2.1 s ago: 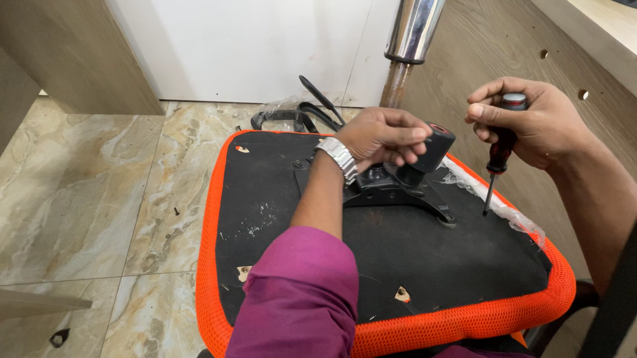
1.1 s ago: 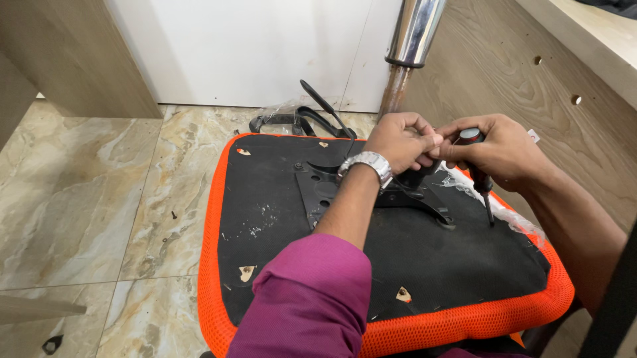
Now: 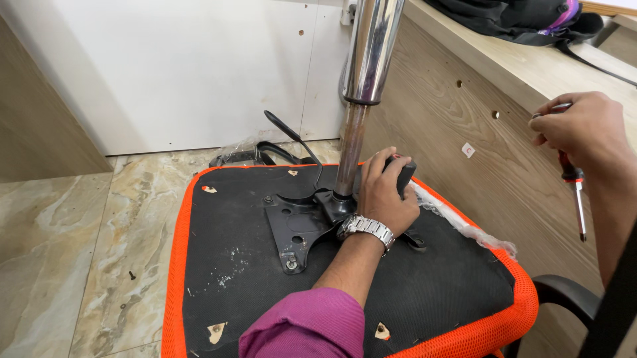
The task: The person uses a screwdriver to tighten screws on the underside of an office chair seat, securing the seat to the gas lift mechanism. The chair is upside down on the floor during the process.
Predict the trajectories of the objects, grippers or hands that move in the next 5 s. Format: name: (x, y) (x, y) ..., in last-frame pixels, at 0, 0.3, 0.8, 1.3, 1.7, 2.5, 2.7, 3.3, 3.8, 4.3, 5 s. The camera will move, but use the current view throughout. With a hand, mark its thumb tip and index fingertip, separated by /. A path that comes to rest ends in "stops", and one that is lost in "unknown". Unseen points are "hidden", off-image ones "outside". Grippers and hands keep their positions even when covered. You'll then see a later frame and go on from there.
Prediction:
red and black screwdriver: (571, 169) (583, 174) (598, 168) (607, 160) (616, 158) (619, 164) (616, 161) (475, 201) (456, 211) (351, 177) (300, 173)
small screw with washer: (535, 116) (545, 122) (563, 106) (570, 104) (573, 109) (579, 107) (566, 110) (566, 110) hidden hidden hidden
orange and black chair seat with gas lift: (343, 266) (345, 269) (354, 268) (358, 269) (360, 269) (360, 268) (357, 267) (350, 274) (342, 262) (327, 267) (320, 274)
left hand: (406, 188)/(409, 161) (410, 191)/(413, 165) (420, 199)/(428, 169) (422, 201)/(431, 171) (423, 201)/(432, 171) (423, 199)/(432, 170) (417, 183)/(423, 165) (323, 165)/(324, 170) (287, 184)/(281, 176) (278, 229)/(277, 218) (276, 246)/(286, 235)
right hand: (539, 124)/(540, 120) (554, 129)/(551, 127) (563, 116)/(565, 112) (571, 110)/(571, 107) (576, 112)/(579, 108) (577, 112)/(596, 106) (575, 103)/(600, 89) (417, 160)/(421, 153) (397, 181)/(411, 163) (336, 102)/(344, 113) (292, 86)/(300, 109)

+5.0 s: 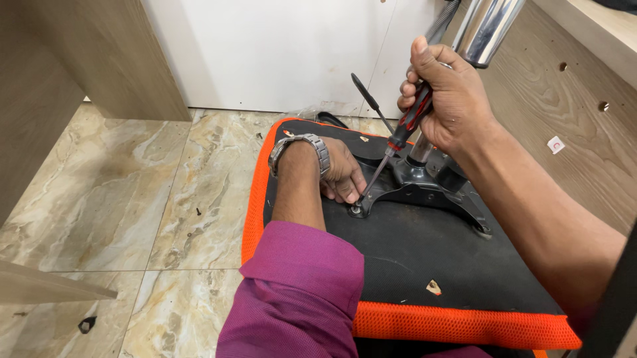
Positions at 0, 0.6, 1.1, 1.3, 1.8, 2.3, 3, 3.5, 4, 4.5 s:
red and black screwdriver: (406, 127) (398, 128) (400, 140) (401, 142) (404, 139) (390, 138) (384, 138) (390, 138) (395, 145) (403, 142)
small screw with washer: (355, 210) (355, 210) (355, 210) (355, 210) (355, 210) (355, 210) (355, 210) (371, 220) stops
orange and black chair seat with gas lift: (403, 229) (406, 229) (416, 237) (416, 237) (416, 237) (411, 239) (409, 239) (413, 238) stops
left hand: (364, 196)/(371, 190) (375, 192)/(380, 186) (377, 202)/(379, 192) (381, 207)/(382, 197) (382, 206)/(385, 195) (378, 206)/(379, 196) (374, 211)/(376, 201) (379, 208)/(379, 202) (377, 215)/(380, 207) (397, 160)/(402, 150)
right hand: (422, 38)/(421, 63) (401, 60)/(391, 71) (408, 87)/(422, 59) (410, 84)/(420, 69) (423, 125)/(448, 108) (402, 139)/(409, 143) (407, 130)/(419, 141) (417, 153)/(438, 158) (401, 102)/(411, 69) (421, 111)/(412, 63)

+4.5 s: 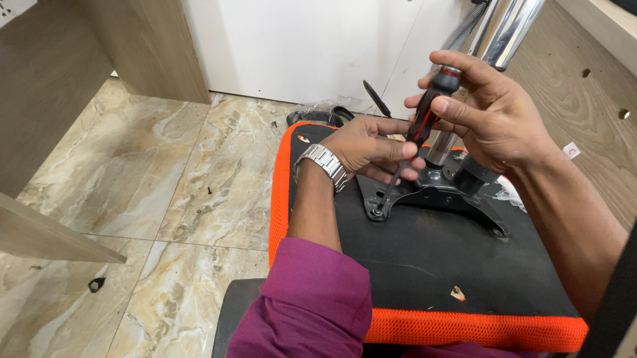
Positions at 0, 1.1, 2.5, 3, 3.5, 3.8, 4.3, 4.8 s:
red and black screwdriver: (418, 134) (409, 138) (404, 139) (401, 139) (408, 139) (402, 138) (407, 138) (408, 139)
left hand: (411, 151)/(415, 143) (409, 141)/(408, 126) (407, 120)/(418, 120) (416, 140)/(411, 122) (416, 148)/(411, 127) (420, 140)/(412, 127) (421, 150)/(410, 127) (414, 141)/(415, 124)
right hand: (438, 105)/(433, 59) (426, 102)/(419, 66) (432, 96)/(423, 64) (427, 98)/(424, 67) (425, 94)/(429, 69) (425, 97)/(420, 65) (416, 98)/(419, 67) (426, 95)/(419, 67)

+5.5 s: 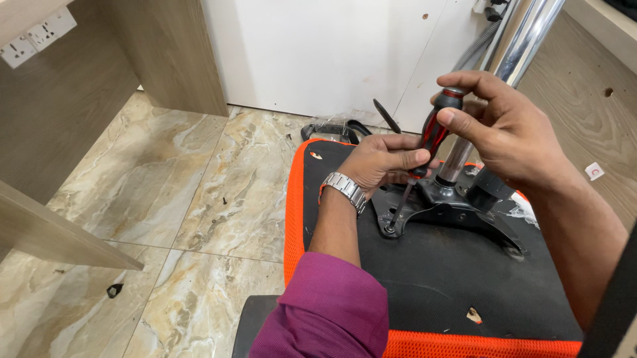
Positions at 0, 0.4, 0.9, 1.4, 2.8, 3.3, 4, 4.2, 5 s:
left hand: (424, 152)/(431, 145) (429, 162)/(431, 147) (423, 147)/(430, 143) (425, 146)/(428, 143) (427, 153)/(429, 143) (433, 162)/(428, 143) (432, 154)/(431, 145) (430, 147)/(433, 147) (428, 148)/(437, 146)
right hand: (444, 116)/(443, 83) (445, 114)/(445, 91) (459, 116)/(447, 84) (446, 116)/(447, 87) (446, 117)/(446, 87) (442, 112)/(448, 89) (442, 114)/(446, 90) (445, 113)/(442, 88) (453, 114)/(452, 86)

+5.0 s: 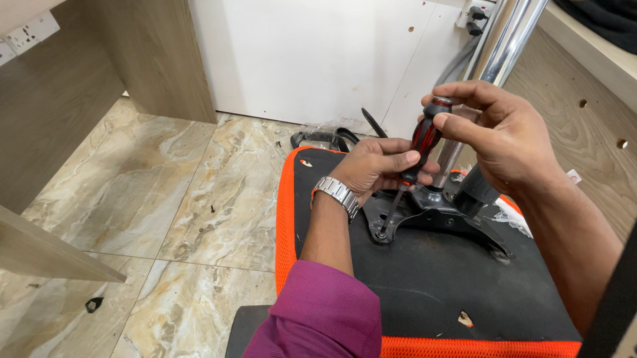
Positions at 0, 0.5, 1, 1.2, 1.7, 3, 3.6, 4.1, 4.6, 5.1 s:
left hand: (417, 152)/(425, 151) (419, 158)/(419, 150) (422, 165)/(412, 147) (418, 158)/(414, 149) (418, 159)/(415, 150) (413, 155)/(417, 151) (409, 148)/(418, 150) (411, 156)/(416, 150) (417, 176)/(410, 156) (414, 174)/(412, 158)
right hand: (441, 120)/(439, 93) (431, 119)/(435, 101) (425, 117)/(436, 95) (426, 120)/(441, 97) (432, 125)/(428, 92) (428, 123)/(425, 89) (419, 125)/(415, 85) (416, 131)/(410, 90) (417, 126)/(418, 98) (421, 132)/(421, 95)

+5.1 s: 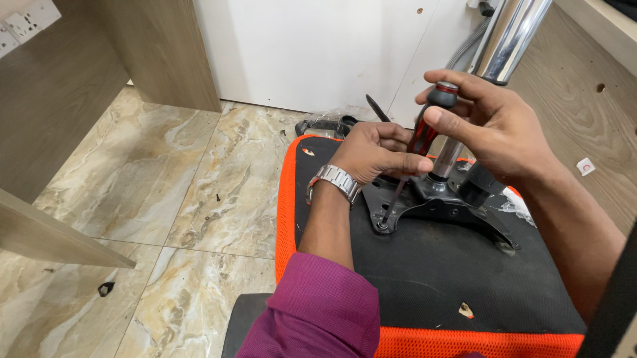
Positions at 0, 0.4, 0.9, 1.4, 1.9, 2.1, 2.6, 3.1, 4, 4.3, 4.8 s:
left hand: (423, 162)/(420, 146) (434, 163)/(426, 147) (425, 160)/(413, 141) (421, 141)/(421, 135) (422, 143)/(417, 131) (419, 137)/(423, 135) (426, 149)/(420, 133) (424, 144)/(425, 133) (426, 153)/(420, 135) (422, 135)/(427, 128) (423, 140)/(425, 130)
right hand: (431, 118)/(431, 79) (437, 122)/(435, 82) (433, 117)/(435, 86) (437, 116)/(447, 79) (434, 112)/(444, 87) (437, 113)/(443, 80) (428, 116)/(443, 90) (445, 102)/(452, 86) (438, 106)/(454, 89) (438, 102)/(444, 80) (443, 97)/(448, 87)

